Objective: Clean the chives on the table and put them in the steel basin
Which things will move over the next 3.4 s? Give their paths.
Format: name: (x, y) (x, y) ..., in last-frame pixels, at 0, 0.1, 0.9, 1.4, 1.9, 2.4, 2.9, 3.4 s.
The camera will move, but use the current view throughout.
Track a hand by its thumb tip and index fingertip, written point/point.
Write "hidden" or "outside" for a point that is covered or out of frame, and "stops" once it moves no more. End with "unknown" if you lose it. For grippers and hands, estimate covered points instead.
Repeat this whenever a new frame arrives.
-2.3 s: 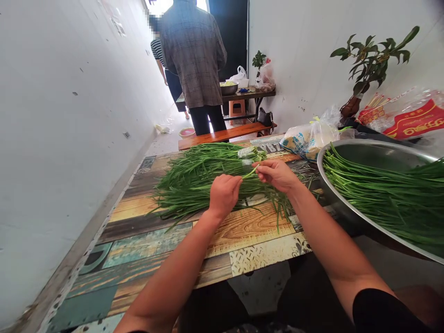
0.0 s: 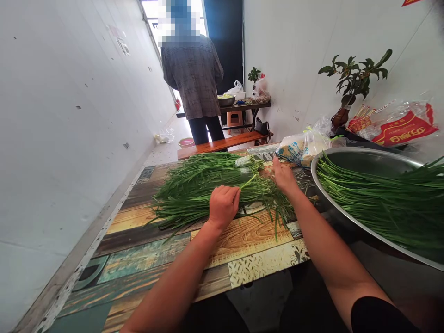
right hand: (270, 158)/(272, 177) (271, 163)/(271, 177) (252, 174)/(257, 183) (258, 183)/(259, 185) (257, 191)/(259, 191) (244, 186)/(244, 189) (244, 184)/(245, 189) (258, 176)/(253, 165)

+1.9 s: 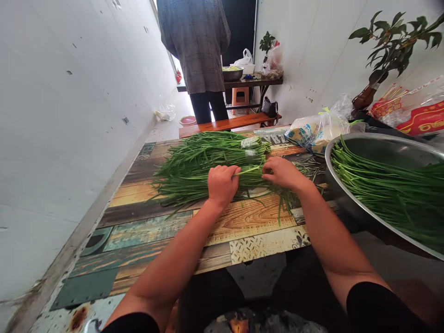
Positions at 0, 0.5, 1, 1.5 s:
left hand: (239, 170)/(237, 171) (248, 173)/(251, 168) (248, 170)/(251, 172) (244, 172)/(246, 172)
right hand: (263, 176)/(264, 176) (250, 168)/(250, 172) (250, 166)/(251, 171) (266, 159)/(261, 146)

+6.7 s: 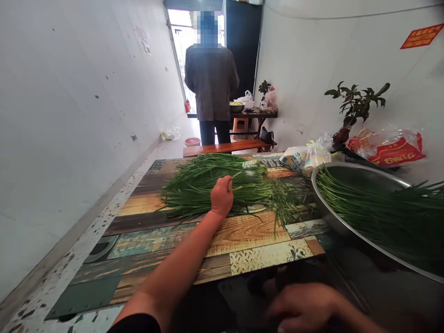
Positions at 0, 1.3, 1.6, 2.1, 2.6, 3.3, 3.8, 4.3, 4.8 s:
small bunch of chives: (230, 181) (239, 190) (236, 187) (242, 191) (244, 193) stops
left hand: (231, 181)/(232, 179) (241, 186)/(243, 178) (236, 183)/(238, 176) (244, 187)/(246, 181) (246, 188)/(247, 188) stops

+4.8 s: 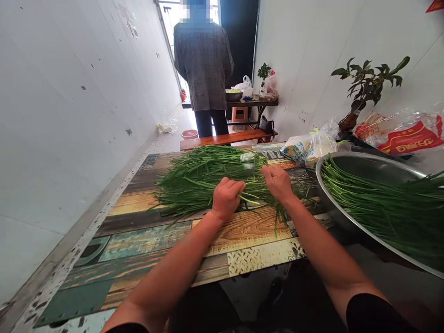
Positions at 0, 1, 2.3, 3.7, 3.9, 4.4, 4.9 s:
right hand: (262, 168)/(264, 181) (261, 172)/(262, 173) (270, 167)/(269, 173) (258, 169)/(255, 174) (249, 179)/(252, 180) (269, 163)/(266, 169) (262, 167)/(263, 171)

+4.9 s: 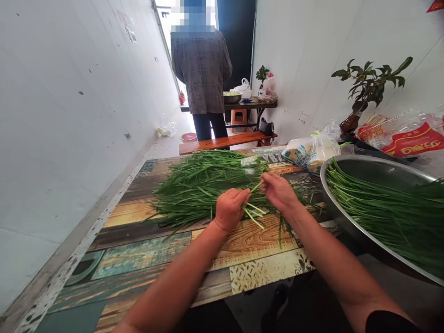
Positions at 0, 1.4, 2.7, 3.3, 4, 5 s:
small bunch of chives: (246, 203) (208, 189) (243, 197) (240, 196) (243, 199) (237, 200)
left hand: (248, 196)/(250, 192) (215, 175)/(217, 174) (248, 192)/(249, 191) (246, 192)/(247, 193) (244, 197)/(247, 194) (243, 191)/(243, 190)
right hand: (264, 174)/(266, 178) (270, 186)/(270, 189) (251, 187)/(250, 189) (273, 168)/(270, 170) (255, 185)/(254, 190) (270, 187)/(267, 185)

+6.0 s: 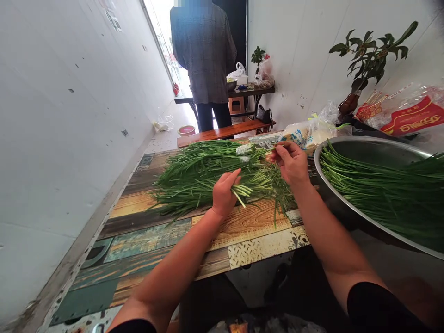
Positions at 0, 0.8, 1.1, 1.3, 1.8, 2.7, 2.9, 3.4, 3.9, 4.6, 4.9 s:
small bunch of chives: (236, 190) (239, 188) (239, 188) (238, 187) (233, 186) (238, 186) (238, 187) (237, 188) (236, 188) (215, 185) (205, 184)
left hand: (240, 179)/(243, 170) (244, 180)/(246, 175) (244, 180)/(245, 177) (242, 180)/(244, 177) (237, 176)/(241, 176) (242, 179)/(245, 179) (242, 179)/(245, 181) (242, 179)/(245, 181) (241, 177)/(242, 180) unknown
right hand: (277, 146)/(276, 147) (258, 158)/(258, 159) (272, 158)/(268, 155) (255, 169)/(254, 173) (251, 167)/(254, 175) (248, 172)/(251, 180) (250, 173)/(250, 179) (261, 160)/(265, 170) (262, 158)/(266, 167) (264, 163)/(264, 165) (272, 151)/(274, 153)

